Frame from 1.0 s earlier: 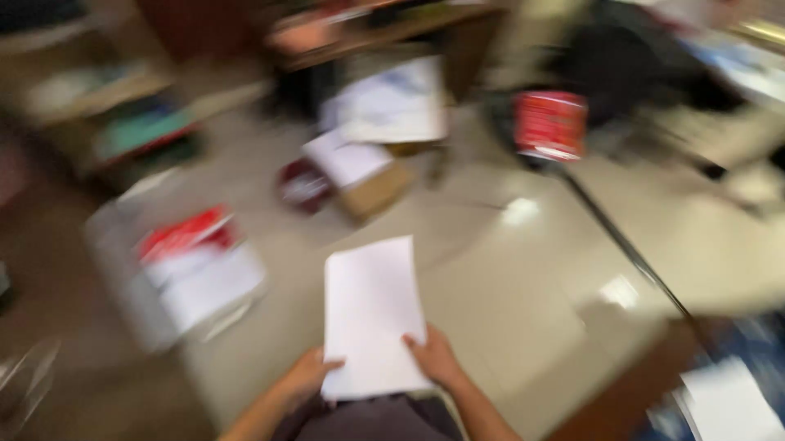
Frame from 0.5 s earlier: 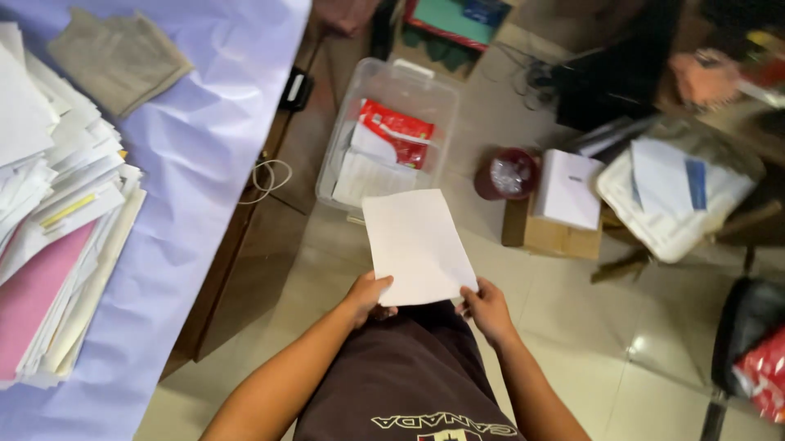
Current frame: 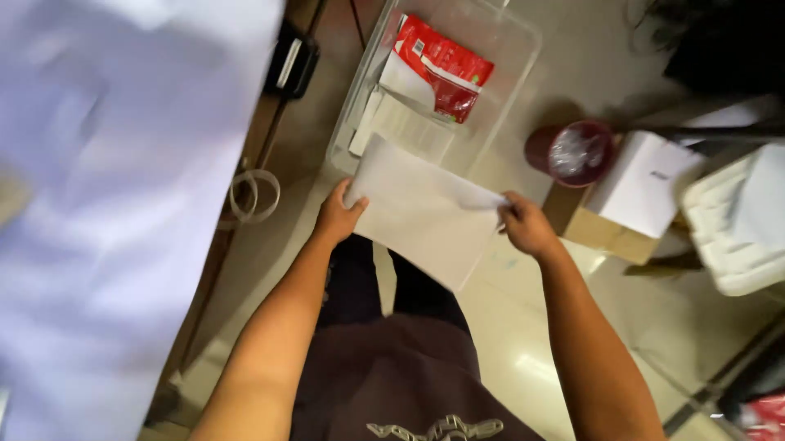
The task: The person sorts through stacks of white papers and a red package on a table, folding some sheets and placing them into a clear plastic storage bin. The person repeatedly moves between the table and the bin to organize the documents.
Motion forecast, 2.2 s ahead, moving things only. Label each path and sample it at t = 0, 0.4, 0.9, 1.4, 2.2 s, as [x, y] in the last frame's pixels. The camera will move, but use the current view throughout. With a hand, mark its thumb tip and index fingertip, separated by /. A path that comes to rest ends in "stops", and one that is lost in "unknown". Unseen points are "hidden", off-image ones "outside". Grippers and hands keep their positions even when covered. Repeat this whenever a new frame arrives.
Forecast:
white sheet of paper: [423, 214] [454, 127] [431, 149] [412, 125] [441, 154]
left hand: [362, 199]/[342, 179] [362, 144]/[364, 142] [392, 144]/[383, 129] [385, 132]/[370, 122] [430, 253]/[431, 239]
right hand: [500, 210]/[496, 204] [475, 142]/[476, 135] [470, 144]/[466, 139] [453, 143]/[451, 138] [484, 309]/[483, 303]

